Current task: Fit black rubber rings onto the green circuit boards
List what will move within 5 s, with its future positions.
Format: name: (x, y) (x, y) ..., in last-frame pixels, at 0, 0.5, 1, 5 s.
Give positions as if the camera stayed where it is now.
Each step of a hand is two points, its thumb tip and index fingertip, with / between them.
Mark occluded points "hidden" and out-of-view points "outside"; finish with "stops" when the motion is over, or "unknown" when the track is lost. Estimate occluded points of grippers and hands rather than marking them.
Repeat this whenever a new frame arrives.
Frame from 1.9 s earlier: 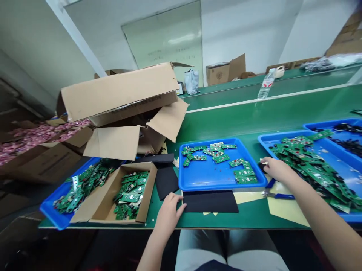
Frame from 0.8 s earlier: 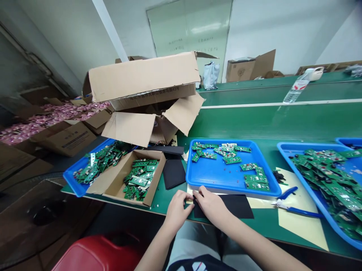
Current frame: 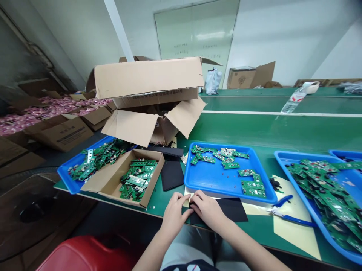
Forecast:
black rubber strip: (218, 199) (222, 199) (270, 196) (255, 141)
left hand: (188, 210)/(191, 195) (187, 209)/(196, 195) (191, 213)/(206, 207) (234, 148)/(233, 156)
right hand: (194, 203)/(190, 205) (223, 194)/(221, 199) (316, 190)/(317, 192) (255, 149)/(258, 130)

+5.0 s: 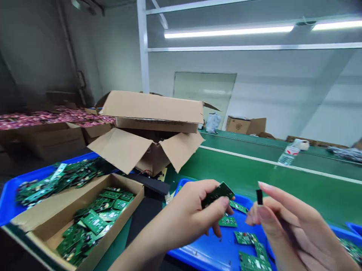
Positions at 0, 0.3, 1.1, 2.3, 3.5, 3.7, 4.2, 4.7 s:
black rubber strip: (260, 198) (235, 204) (231, 207) (233, 202) (219, 200) (243, 197) (249, 184) (245, 179)
green circuit board: (217, 196) (218, 198) (225, 201) (225, 197) (213, 183) (218, 188) (219, 196) (217, 192)
left hand: (231, 203)/(230, 215) (230, 202)/(236, 193) (228, 199)/(242, 201) (231, 195)/(241, 205) (214, 183)/(225, 185) (225, 194)/(233, 181) (230, 206)/(233, 189) (230, 202)/(234, 187)
right hand: (260, 211)/(262, 184) (242, 217)/(253, 177) (237, 215)/(245, 182) (241, 209)/(244, 175) (292, 196)/(292, 188) (256, 207)/(249, 209) (242, 199)/(239, 205) (242, 201)/(235, 201)

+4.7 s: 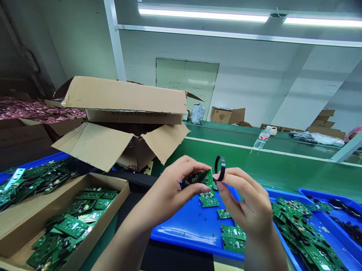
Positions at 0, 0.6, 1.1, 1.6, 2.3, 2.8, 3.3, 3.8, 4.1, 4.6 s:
black rubber strip: (222, 165) (245, 180) (232, 242) (238, 258) (217, 183) (217, 175) (220, 176) (237, 181) (224, 196) (224, 193)
green circuit board: (198, 180) (190, 162) (202, 171) (206, 181) (210, 169) (212, 170) (215, 188) (211, 197) (211, 199) (210, 200)
left hand: (209, 187)/(212, 173) (192, 166)/(200, 156) (202, 175)/(212, 170) (212, 190)/(218, 174) (217, 184)/(218, 163) (218, 183)/(217, 164) (224, 188)/(227, 177) (218, 192)/(224, 186) (217, 194)/(224, 187) (220, 196)/(226, 190)
right hand: (220, 185)/(213, 185) (283, 209)/(304, 169) (220, 186)/(214, 192) (216, 192)/(220, 208) (219, 186)/(219, 173) (218, 183)/(217, 186) (226, 179)/(225, 181) (226, 187)/(237, 162) (227, 187)/(223, 186) (223, 189)/(221, 186)

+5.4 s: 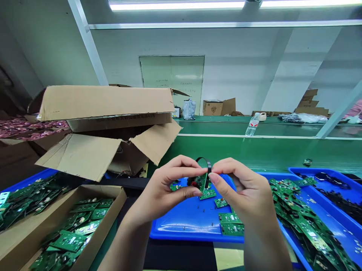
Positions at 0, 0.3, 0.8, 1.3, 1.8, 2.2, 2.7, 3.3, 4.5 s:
black rubber strip: (206, 162) (209, 157) (213, 152) (214, 170) (233, 208) (218, 213) (233, 234) (239, 237) (217, 222)
green circuit board: (199, 182) (200, 180) (201, 176) (186, 163) (191, 172) (186, 165) (193, 176) (196, 176) (199, 176)
left hand: (205, 195)/(211, 173) (205, 190)/(212, 170) (205, 189)/(214, 169) (192, 171)/(199, 157) (191, 177)/(204, 174) (187, 169)/(193, 158) (193, 180)/(206, 179) (193, 179)/(204, 169) (209, 185)/(212, 167)
right hand: (211, 176)/(211, 181) (211, 173)/(211, 179) (214, 174)/(214, 181) (218, 189)/(207, 191) (240, 167)/(224, 144) (250, 217)/(231, 191) (251, 161)/(239, 162) (204, 183)/(209, 200) (206, 181)/(215, 191)

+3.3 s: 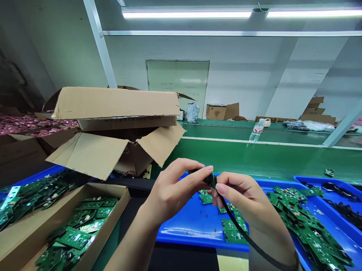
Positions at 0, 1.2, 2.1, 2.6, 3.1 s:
black rubber strip: (249, 241) (226, 225) (214, 156) (207, 147) (205, 154)
green circuit board: (205, 178) (208, 179) (203, 180) (209, 183) (214, 177)
left hand: (202, 182)/(213, 172) (219, 188)/(220, 171) (203, 170)/(213, 173) (215, 169)/(214, 173) (218, 166)/(211, 166)
right hand: (213, 186)/(217, 203) (214, 184)/(223, 194) (226, 176)/(240, 147) (214, 164)/(229, 144) (212, 160)/(221, 143)

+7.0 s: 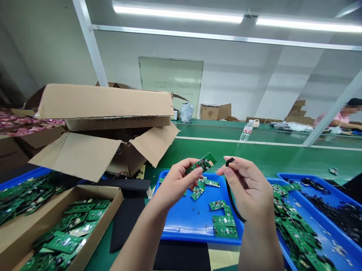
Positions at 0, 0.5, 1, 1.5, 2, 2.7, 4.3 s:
black rubber strip: (229, 193) (220, 190) (223, 189) (210, 181) (200, 185) (203, 213) (225, 187)
green circuit board: (202, 165) (199, 177) (197, 168) (185, 175) (187, 176) (191, 190) (198, 172)
left hand: (204, 170)/(205, 167) (187, 178)/(208, 170) (196, 171)/(192, 148) (199, 167)/(199, 164) (211, 179)/(205, 172) (215, 193)/(213, 179) (212, 172)/(202, 158)
right hand: (225, 171)/(224, 164) (213, 172)/(223, 164) (216, 170)/(226, 161) (214, 178)/(210, 167) (215, 179)/(207, 173) (223, 178)/(210, 182) (227, 171)/(223, 173)

